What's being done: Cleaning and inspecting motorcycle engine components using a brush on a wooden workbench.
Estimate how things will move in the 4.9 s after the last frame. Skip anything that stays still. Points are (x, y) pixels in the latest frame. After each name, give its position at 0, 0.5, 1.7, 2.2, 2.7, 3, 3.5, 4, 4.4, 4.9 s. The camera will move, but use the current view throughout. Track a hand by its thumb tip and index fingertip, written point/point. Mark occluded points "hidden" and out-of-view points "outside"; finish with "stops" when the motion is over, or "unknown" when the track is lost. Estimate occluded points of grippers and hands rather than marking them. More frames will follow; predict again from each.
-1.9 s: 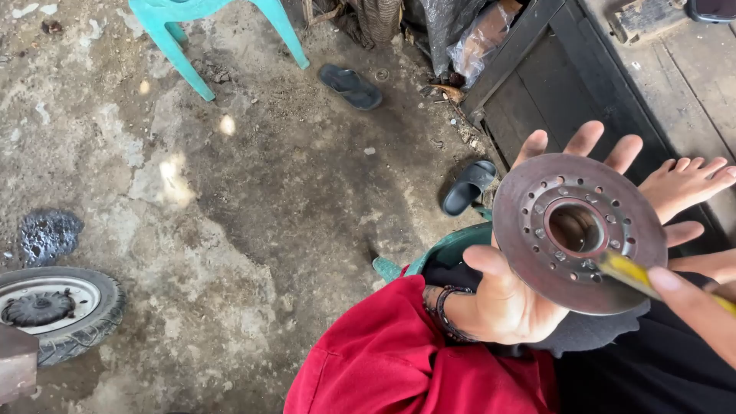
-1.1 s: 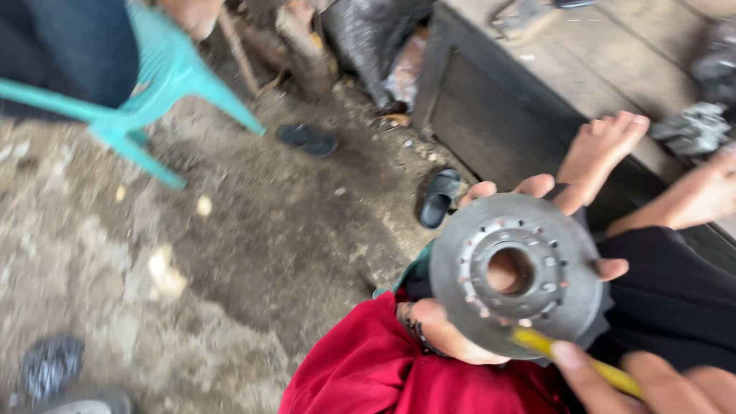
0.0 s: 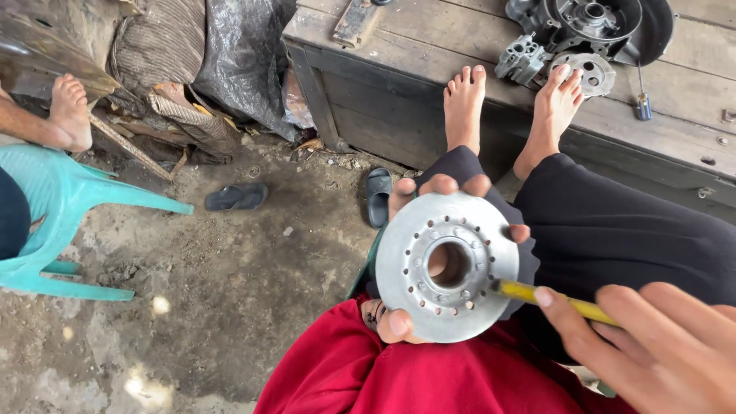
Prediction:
metal gear with perforated disc: (446, 267) (472, 243) (533, 201) (528, 203) (520, 204) (518, 211) (512, 209) (497, 204) (503, 207) (534, 207)
yellow-handled brush: (581, 308) (580, 212) (565, 206) (540, 231) (517, 244) (549, 216) (538, 218) (523, 234) (555, 201) (502, 239)
left hand: (406, 320)/(406, 188) (403, 258)/(452, 158) (493, 238)/(544, 154) (475, 247)/(534, 166) (471, 241)/(524, 170) (479, 250)/(520, 179) (473, 261)/(503, 168) (443, 247)/(476, 142) (451, 246)/(499, 158) (501, 187)/(570, 160)
right hand: (568, 314)/(544, 285) (558, 220)/(563, 211) (561, 233)/(554, 208) (541, 251)/(552, 224) (514, 251)/(532, 226) (540, 234)/(566, 205) (531, 234)/(552, 205) (515, 240)/(535, 217) (553, 213)/(566, 183) (522, 257)/(508, 233)

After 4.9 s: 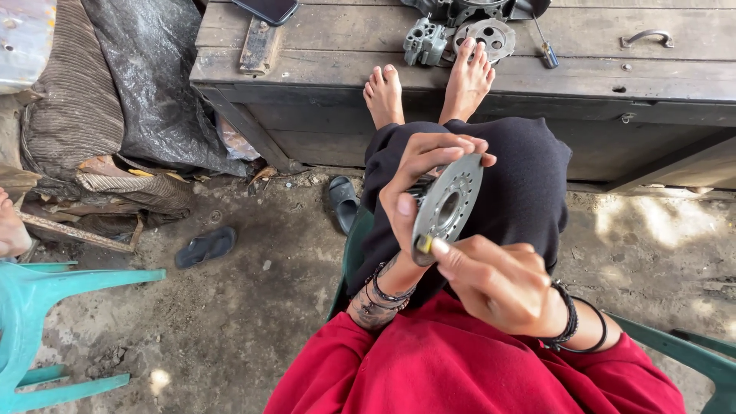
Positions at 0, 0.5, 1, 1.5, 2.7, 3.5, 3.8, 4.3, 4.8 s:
metal gear with perforated disc: (445, 207) (441, 204) (437, 205) (419, 201) (412, 210) (444, 225) (456, 218) (465, 209) (473, 214)
yellow-handled brush: (427, 245) (432, 256) (445, 235) (456, 217) (459, 214) (509, 226) (529, 231) (624, 239) (519, 236)
left hand: (407, 198)/(466, 152) (404, 190)/(457, 150) (404, 189)/(448, 152) (386, 187)/(418, 160) (380, 178)/(388, 164) (428, 202)/(460, 188) (443, 191)/(481, 187) (445, 189)/(481, 177) (452, 192)/(489, 184)
right hand: (450, 257)/(431, 239) (451, 264)/(439, 251) (440, 287)/(425, 271) (470, 236)/(462, 219) (465, 230)/(464, 210) (473, 238)/(468, 231) (542, 224)/(491, 223) (501, 217)/(497, 237) (514, 232)/(510, 234)

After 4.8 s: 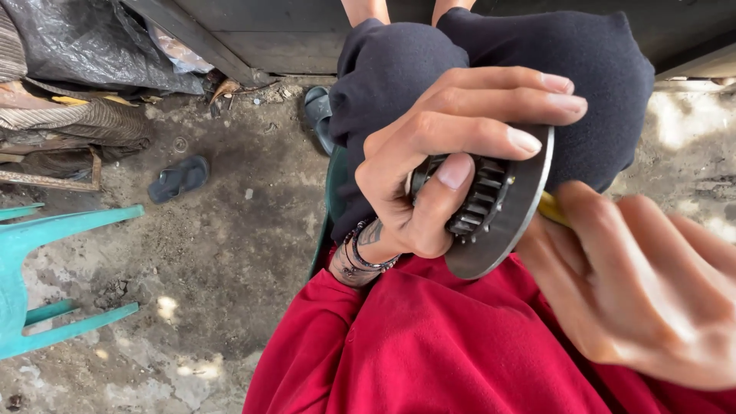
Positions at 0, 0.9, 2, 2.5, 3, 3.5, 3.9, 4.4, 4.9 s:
metal gear with perforated disc: (492, 198) (433, 175) (436, 108) (496, 147) (451, 140) (445, 143) (434, 132) (438, 182) (380, 155)
yellow-handled brush: (550, 207) (638, 188) (548, 140) (532, 194) (516, 250) (543, 204) (489, 210) (483, 235) (466, 201)
left hand: (458, 160)/(522, 146) (385, 117)/(429, 114) (480, 30)/outside (405, 98)/outside (394, 199)/outside (427, 93)/outside (425, 222)/(432, 122) (437, 290)/(424, 93) (326, 232)/(385, 51)
right hand: (545, 206)/(534, 199) (690, 218)/(653, 162) (484, 160)/(526, 80) (533, 141)/(572, 81) (472, 217)/(464, 168) (533, 205)/(553, 182) (505, 209)/(515, 207) (501, 225)/(508, 227) (475, 203)/(486, 204)

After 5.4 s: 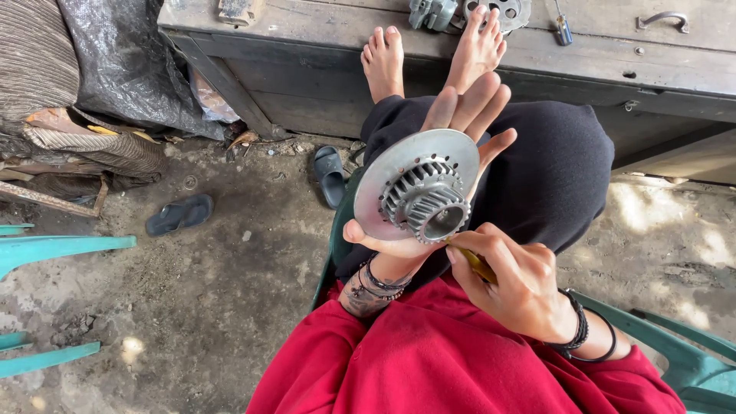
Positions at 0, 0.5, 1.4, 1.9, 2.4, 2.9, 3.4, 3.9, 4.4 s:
metal gear with perforated disc: (417, 191) (414, 196) (433, 203) (455, 206) (480, 214) (477, 209) (471, 207) (464, 204) (430, 165)
yellow-handled brush: (477, 262) (471, 217) (475, 179) (530, 152) (577, 108) (550, 126) (543, 134) (573, 131) (581, 171)
left hand: (409, 160)/(452, 90) (349, 238)/(444, 108) (380, 192)/(462, 123) (376, 239)/(496, 113) (435, 238)/(522, 126) (426, 237)/(515, 151) (425, 241)/(510, 165) (408, 209)/(504, 112) (360, 173)/(420, 69)
right hand: (456, 246)/(457, 238) (476, 234)/(479, 204) (516, 192)/(483, 183) (531, 143)/(538, 147) (519, 137)/(495, 168) (506, 149)/(489, 168) (484, 175)/(471, 186) (505, 136)/(512, 144) (516, 148)/(521, 146)

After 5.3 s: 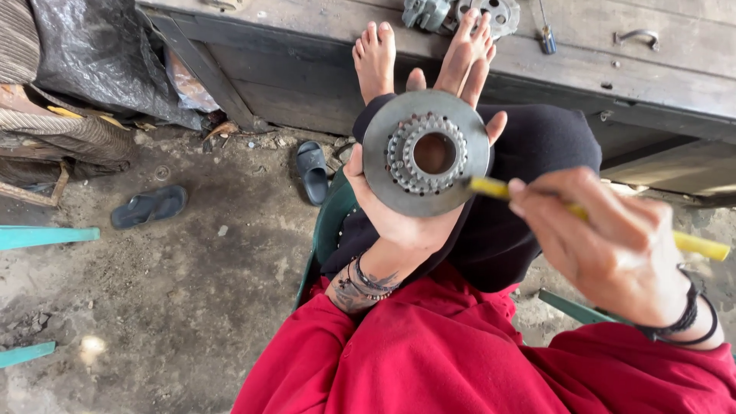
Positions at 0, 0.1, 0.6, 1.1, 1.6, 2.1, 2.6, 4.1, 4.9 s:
metal gear with perforated disc: (427, 153) (428, 154) (433, 154) (450, 153) (443, 159) (402, 187) (385, 215) (420, 251) (395, 249)
yellow-handled brush: (584, 214) (590, 206) (545, 231) (546, 227) (519, 233) (450, 241) (452, 254) (529, 161) (444, 209)
left hand: (363, 148)/(418, 80) (363, 147)/(419, 80) (365, 147)/(427, 80) (382, 147)/(449, 72) (378, 155)/(454, 83) (334, 209)/(388, 119) (313, 282)/(364, 142) (378, 340)/(432, 188) (341, 273)/(395, 206)
right hand: (516, 202)/(520, 194) (523, 190)/(528, 188) (509, 219)/(490, 217) (509, 215)/(492, 214) (489, 236)/(475, 222) (449, 246)/(430, 238) (433, 262)/(414, 263) (518, 182)/(521, 159) (462, 215)/(466, 195)

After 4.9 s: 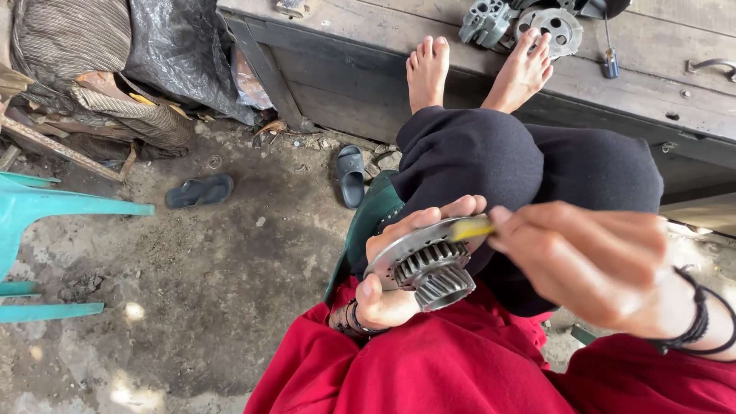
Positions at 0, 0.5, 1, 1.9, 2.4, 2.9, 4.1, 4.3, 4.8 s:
metal gear with perforated disc: (428, 260) (414, 242) (418, 257) (398, 225) (506, 243) (515, 251) (516, 236) (509, 252) (519, 271)
yellow-handled brush: (481, 228) (518, 228) (474, 220) (529, 233) (566, 266) (590, 313) (583, 259) (581, 265) (593, 264)
left hand: (372, 276)/(432, 219) (334, 258)/(378, 189) (354, 294)/(380, 225) (320, 233)/(359, 174) (471, 277)/(467, 176) (521, 287)/(489, 248) (540, 279)/(498, 216) (530, 293)/(508, 238) (560, 298)/(533, 263)
right hand: (499, 235)/(504, 217) (510, 232)/(516, 206) (496, 238)/(478, 224) (518, 257)/(522, 211) (552, 252)/(549, 234) (545, 282)/(577, 276) (551, 259)/(548, 243) (543, 274)/(537, 251) (574, 296)/(545, 264)

